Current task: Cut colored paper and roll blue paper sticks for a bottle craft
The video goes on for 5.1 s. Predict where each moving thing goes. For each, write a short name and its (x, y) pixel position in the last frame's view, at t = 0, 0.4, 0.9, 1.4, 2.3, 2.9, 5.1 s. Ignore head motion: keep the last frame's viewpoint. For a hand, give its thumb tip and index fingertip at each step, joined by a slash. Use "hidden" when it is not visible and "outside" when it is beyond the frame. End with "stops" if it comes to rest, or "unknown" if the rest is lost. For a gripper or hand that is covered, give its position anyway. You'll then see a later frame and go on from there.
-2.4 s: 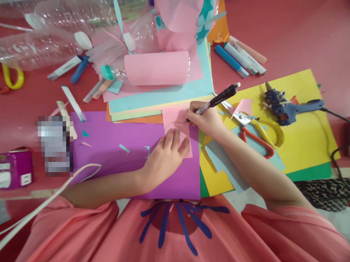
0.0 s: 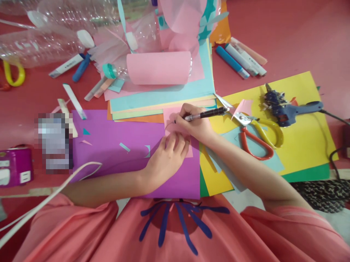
black pen: (202, 115) (206, 112) (211, 106) (230, 101) (195, 123) (218, 115) (171, 157)
large scissors with red and yellow handles: (248, 124) (248, 124) (248, 124) (248, 124) (248, 124) (248, 124) (218, 156)
pink paper piece: (173, 128) (173, 128) (173, 128) (173, 128) (173, 128) (178, 121) (167, 119)
left hand: (176, 150)/(187, 138) (177, 150)/(186, 137) (177, 150)/(187, 137) (176, 150)/(186, 138) (177, 150)/(186, 139) (170, 122)/(169, 107) (169, 122)/(170, 125)
right hand: (176, 116)/(186, 121) (178, 115)/(189, 119) (183, 113)/(194, 117) (193, 102)/(197, 111) (184, 114)/(178, 102) (195, 101)/(198, 90) (222, 162)/(214, 169)

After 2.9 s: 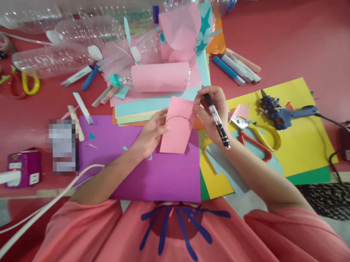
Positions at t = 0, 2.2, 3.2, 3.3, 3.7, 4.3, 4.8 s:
black pen: (216, 119) (173, 159) stops
large scissors with red and yellow handles: (246, 129) (216, 158) (214, 152) (215, 152) (214, 151) (213, 151) (212, 150)
pink paper piece: (178, 125) (167, 123) (167, 122) (168, 124) (172, 127) stops
left hand: (171, 127)/(170, 112) (170, 126)/(171, 129) (169, 124)/(168, 127) (171, 126)/(171, 129) (173, 129)/(175, 136) (175, 130)/(175, 139) (174, 127)/(173, 132)
right hand: (194, 107)/(197, 97) (220, 164)/(213, 171) (223, 158)/(207, 164) (221, 157)/(209, 165) (214, 153)/(207, 165) (212, 153)/(211, 165) (212, 152)/(210, 163)

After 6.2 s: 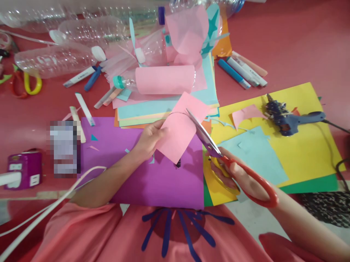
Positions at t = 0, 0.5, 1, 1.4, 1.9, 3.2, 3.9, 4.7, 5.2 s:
large scissors with red and yellow handles: (221, 156) (215, 155) (220, 155) (220, 156) (217, 154) (208, 160) (208, 161) (211, 160) (211, 158)
pink paper piece: (180, 129) (177, 121) (177, 123) (176, 125) (176, 121) (162, 125) (158, 121) (159, 122) (159, 117)
right hand: (226, 162)/(214, 168) (222, 160)/(208, 168) (234, 160)/(221, 172) (229, 164)/(219, 168) (226, 154)/(214, 165) (218, 165)/(203, 172) (217, 170)/(202, 173) (220, 166)/(197, 162) (218, 165)/(197, 160)

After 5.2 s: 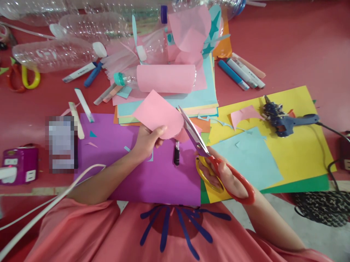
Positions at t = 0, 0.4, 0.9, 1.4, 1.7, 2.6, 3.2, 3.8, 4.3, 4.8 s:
large scissors with red and yellow handles: (209, 156) (210, 156) (261, 140) (232, 128) stops
pink paper piece: (159, 115) (158, 113) (155, 110) (170, 118) (180, 130) (180, 125) (188, 126) (172, 116) stops
left hand: (166, 128)/(161, 134) (164, 126)/(160, 134) (162, 122)/(162, 131) (175, 132)/(167, 139) (180, 143)/(170, 145) (183, 134)/(166, 142) (180, 129)/(167, 134) (172, 128)/(172, 116) (171, 127)/(172, 116) (170, 126)/(171, 113)
right hand: (217, 163)/(196, 158) (210, 163)/(198, 162) (251, 146)/(250, 132) (229, 126)/(225, 118) (194, 113)/(192, 117) (196, 125)/(196, 124) (191, 121)/(186, 115) (181, 134)/(174, 115) (213, 124)/(219, 145) (242, 140)/(235, 121)

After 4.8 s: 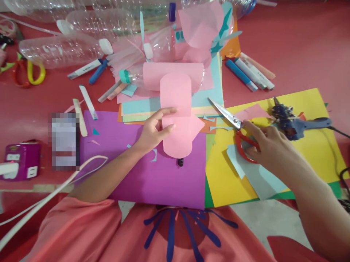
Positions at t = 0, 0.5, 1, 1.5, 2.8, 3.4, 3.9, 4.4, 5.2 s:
large scissors with red and yellow handles: (241, 128) (251, 129) (245, 134) (233, 133) (235, 135) (230, 135) (227, 136) (226, 136) (224, 136)
pink paper piece: (177, 115) (178, 117) (180, 117) (184, 121) (183, 121) (184, 124) stops
left hand: (175, 126)/(176, 112) (176, 128)/(178, 114) (176, 131)/(179, 115) (179, 136)/(182, 118) (180, 137)/(184, 117) stops
right hand: (248, 143)/(241, 123) (243, 133)/(244, 126) (235, 142)/(235, 127) (224, 139)/(226, 128) (228, 143)/(225, 130) (220, 145)/(220, 133) (216, 144)/(217, 134) (217, 144)/(216, 135) (214, 144)/(213, 134)

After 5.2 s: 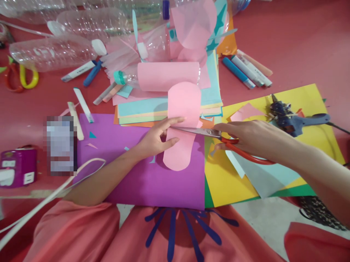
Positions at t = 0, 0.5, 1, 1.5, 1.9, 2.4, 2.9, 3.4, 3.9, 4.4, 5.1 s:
black pen: hidden (179, 164) (179, 164) (181, 142) (202, 122) (205, 111) (204, 101) stops
large scissors with red and yellow handles: (222, 136) (244, 130) (244, 128) (248, 130) stops
pink paper piece: (182, 125) (174, 112) (163, 97) (156, 95) (159, 94) (166, 99) (156, 90) (169, 110) (161, 112) (159, 116) (159, 116)
pink rounded paper piece: hidden hidden (169, 132) (169, 132) (169, 132) (169, 132) (184, 136) (193, 134) (194, 135) (195, 136) (217, 132)
pink paper offcut: (200, 124) (200, 124) (200, 124) (200, 124) (207, 113) (199, 114) stops
left hand: (179, 140)/(186, 121) (173, 130)/(174, 112) (164, 122)/(162, 111) (158, 116)/(154, 108) (153, 110)/(156, 113) (160, 116)/(161, 113) (161, 123)/(165, 105) (173, 138)/(174, 119) (181, 145)/(186, 124) (179, 143)/(187, 128) (178, 140)/(182, 127)
right hand: (213, 143)/(211, 134) (240, 136)/(239, 127) (245, 132)/(242, 129) (173, 154)/(176, 152) (201, 136)/(195, 139) (205, 122)/(198, 123) (190, 137)/(188, 141) (199, 134)/(207, 141) (204, 121)/(194, 114) (196, 125)/(189, 114) (218, 116)/(211, 112)

